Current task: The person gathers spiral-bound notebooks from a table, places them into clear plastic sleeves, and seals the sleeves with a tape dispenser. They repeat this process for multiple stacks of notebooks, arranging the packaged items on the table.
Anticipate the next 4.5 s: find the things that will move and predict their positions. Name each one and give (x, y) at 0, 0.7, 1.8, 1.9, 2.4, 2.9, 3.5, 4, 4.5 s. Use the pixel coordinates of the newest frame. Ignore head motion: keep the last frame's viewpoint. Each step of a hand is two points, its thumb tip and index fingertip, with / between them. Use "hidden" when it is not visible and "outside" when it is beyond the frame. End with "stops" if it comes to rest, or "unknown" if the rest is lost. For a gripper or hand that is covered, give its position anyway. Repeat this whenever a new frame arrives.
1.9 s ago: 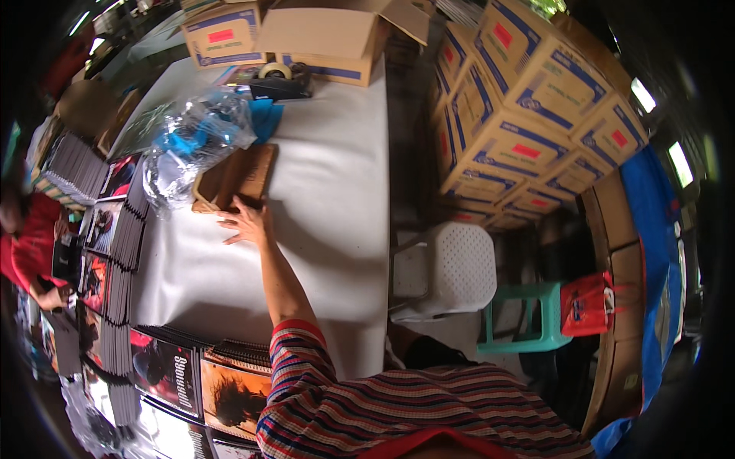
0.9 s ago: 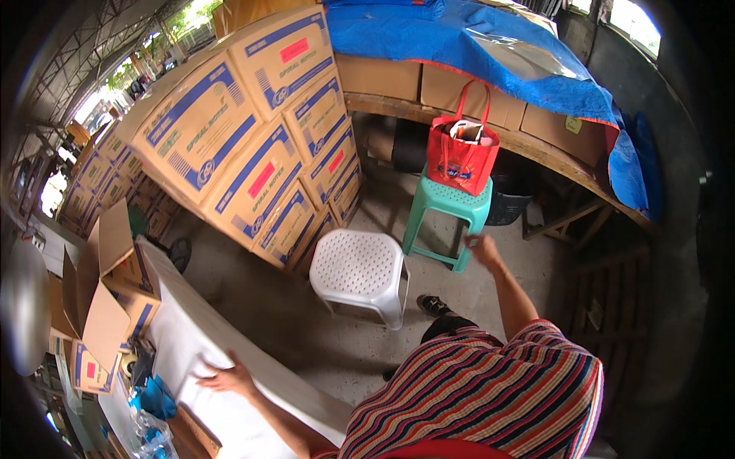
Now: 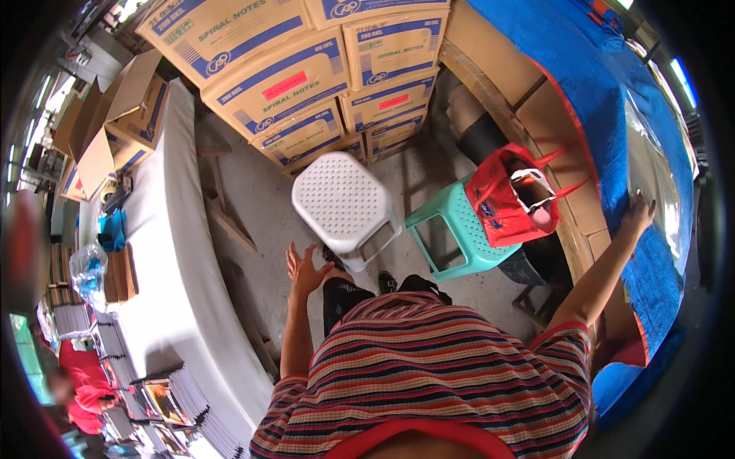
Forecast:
stack of clear plastic sleeves: (652, 178) (590, 88) hidden hidden hidden (144, 273) (180, 322) (155, 328) (134, 331)
single clear plastic sleeve: hidden hidden hidden hidden hidden hidden (174, 258) (142, 261) (168, 221)
left hand: (333, 266)/(312, 245) (305, 240)/(286, 224) (102, 298)/(99, 291) (118, 294)/(114, 298) (128, 315)/(128, 323) (149, 325)/(160, 307) (182, 355)/(193, 346) (167, 362)/(150, 365) (128, 316)/(119, 330)
right hand: (638, 193)/(652, 196) (652, 110)/(659, 84) (117, 250)/(96, 268) (119, 246)/(95, 261) (126, 258)/(107, 281) (154, 315)/(133, 331) (146, 255)/(121, 242) (122, 244)/(114, 244) (156, 183)/(147, 178)

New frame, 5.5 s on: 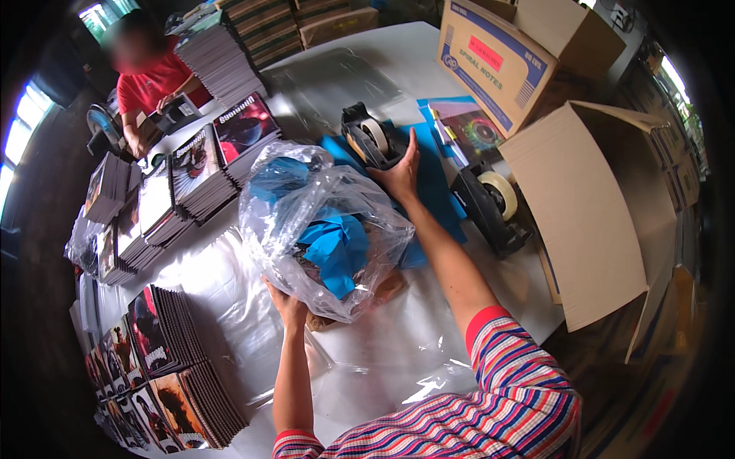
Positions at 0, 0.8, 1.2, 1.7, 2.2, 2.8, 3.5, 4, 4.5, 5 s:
black Armak tape dispenser with orange label: (370, 135) (381, 128) (414, 117) (491, 58) (513, 93) (503, 112) (492, 102) (405, 103) (410, 120) (410, 120)
blue sheets: (423, 184) (423, 184) (423, 184) (397, 181) (388, 188) (383, 187) (391, 134) (411, 153) stops
clear plastic bag of blue scraps: (324, 233) (325, 229) (344, 203) (344, 203) (344, 203) (344, 203) (344, 203) (344, 203) (319, 226) (316, 80)
left hand: (296, 282)/(278, 270) (300, 279)/(284, 268) (221, 348)/(189, 337) (417, 172)/(412, 144) (404, 158)/(436, 161) (381, 157)/(403, 157) (379, 65)/(385, 53) (118, 105)/(149, 46) (298, 265)/(266, 223) (268, 93)/(262, 79)
right hand: (370, 169)/(415, 129) (384, 158)/(411, 125) (421, 128)/(448, 108) (504, 73)/(533, 58) (517, 115)/(551, 98) (510, 132)/(542, 110) (494, 124)/(534, 104) (400, 111)/(426, 94) (374, 192)/(377, 148) (341, 151)/(361, 95)

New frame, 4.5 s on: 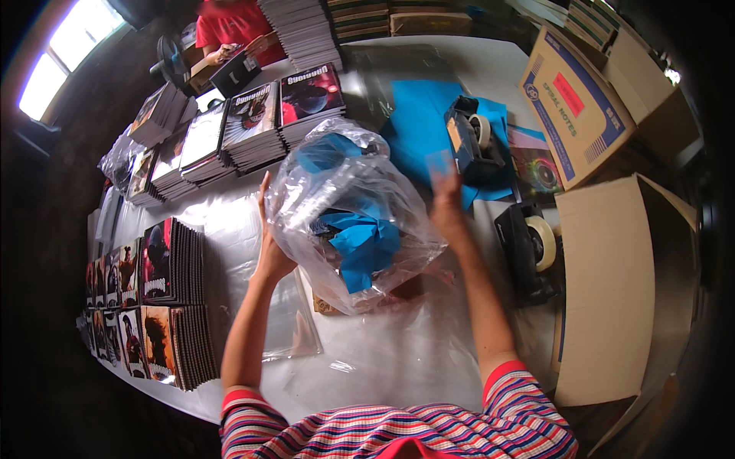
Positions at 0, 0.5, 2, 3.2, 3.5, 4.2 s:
single clear plastic sleeve: (396, 350) (396, 350) (396, 350) (396, 350) (396, 350) (368, 340)
clear plastic bag of blue scraps: (350, 218) (388, 70) (447, 130) stops
left hand: (319, 248)/(299, 197) (336, 70)/(333, 54) (251, 346)/(216, 332) (318, 380)/(289, 364) (244, 350)/(249, 350) (227, 321)/(211, 302)
right hand: (416, 199)/(432, 156) (395, 149)/(430, 98) (421, 251)/(437, 207) (464, 307)/(491, 267) (474, 311)/(507, 281) (444, 333)/(442, 313)

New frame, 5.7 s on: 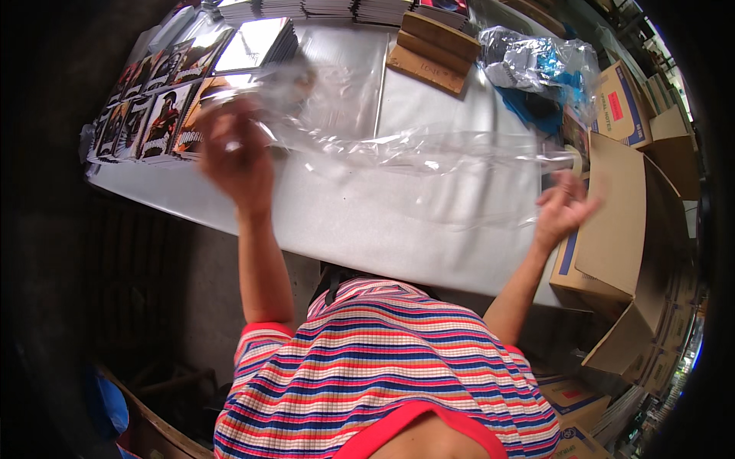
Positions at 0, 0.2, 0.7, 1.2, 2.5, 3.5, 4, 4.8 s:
single clear plastic sleeve: (396, 161) (387, 204) (389, 205) (388, 194) stops
open cardboard box: (620, 229) (620, 229) (620, 229) (620, 229) (625, 259) hidden hidden hidden
left hand: (272, 122)/(273, 116) (288, 150)/(283, 132) (302, 161)/(299, 142) (281, 155)/(264, 131) (431, 163)/(447, 125) (379, 197)/(381, 157) (386, 201)/(391, 158) (458, 242)/(475, 211)
right hand: (554, 178)/(564, 169) (508, 191)/(503, 178) (490, 209)/(488, 197) (572, 269)/(615, 245) (624, 319)/(634, 313) unknown

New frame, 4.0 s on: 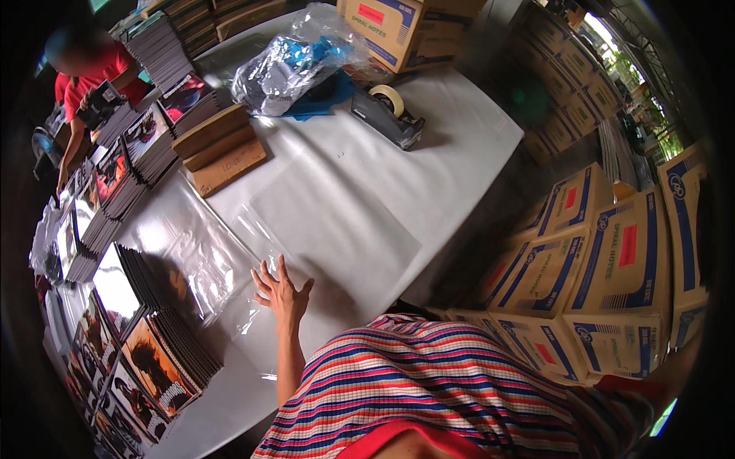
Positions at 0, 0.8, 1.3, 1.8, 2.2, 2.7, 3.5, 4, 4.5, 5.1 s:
black tape dispenser with yellowish tape: (387, 116) (387, 116) (394, 146) (387, 210) (343, 270) stops
orange Warriors notebook: (156, 367) (156, 367) (156, 367) (156, 367) (155, 366) (206, 445) hidden hidden hidden hidden
white Warriors notebook with Spartan: (138, 399) (138, 399) (138, 399) (138, 399) (138, 399) (138, 399) (217, 432) outside hidden hidden
Warriors notebook with feathered chief: hidden hidden hidden (125, 427) (125, 427) (125, 427) (125, 427) outside outside outside
blue and orange Warriors notebook: hidden hidden hidden (116, 437) (116, 437) (116, 437) (116, 437) (116, 437) (113, 434) (89, 445)
left hand: (312, 285)/(280, 257) (383, 249)/(367, 219) (388, 249)/(377, 218) (346, 295)/(327, 269) (184, 445)/(168, 445) outside/(197, 450) outside/(198, 456) outside outside outside
right hand: (573, 254)/(600, 239) (404, 147)/(440, 108) (397, 176)/(428, 159) (404, 221)/(443, 199) (195, 396)/(154, 372) (156, 450)/(155, 444) (143, 441)/(144, 456) (130, 455)/(126, 457) (136, 450)/(125, 450) (96, 449)/(96, 455)

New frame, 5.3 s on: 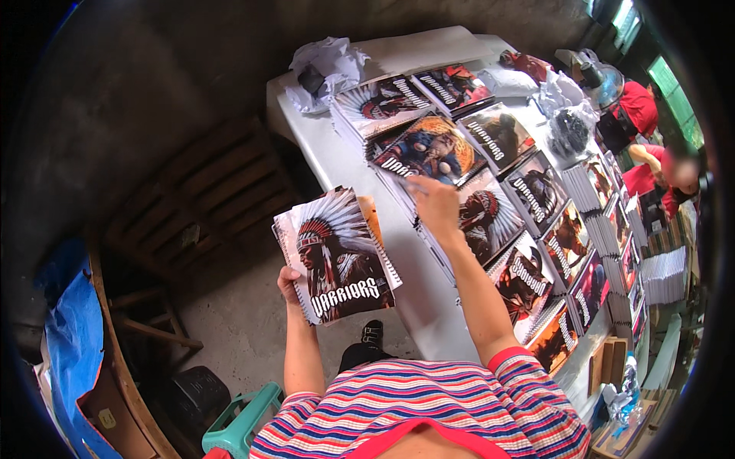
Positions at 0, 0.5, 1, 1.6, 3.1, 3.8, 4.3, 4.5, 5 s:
blue and orange Warriors notebook: (430, 153) (351, 243) (349, 243) hidden hidden hidden hidden hidden hidden
Warriors notebook with feathered chief: (382, 102) (382, 102) (315, 170) (362, 261) hidden hidden hidden hidden hidden
Warriors notebook with archer: (567, 242) (567, 242) (567, 242) (567, 242) (567, 242) (567, 242) (579, 256) (565, 357) hidden
left hand: (295, 272)/(314, 240) (304, 266)/(329, 227) (290, 247)/(324, 228) (306, 281)/(329, 236) unknown
right hand: (418, 186)/(413, 175) (357, 171)/(335, 168) (383, 143)/(373, 133) (436, 103)/(438, 101) (523, 203)/(537, 187) (541, 222)/(549, 205) (599, 271)/(604, 260) (535, 403)/(544, 394) (544, 448)/(555, 456)

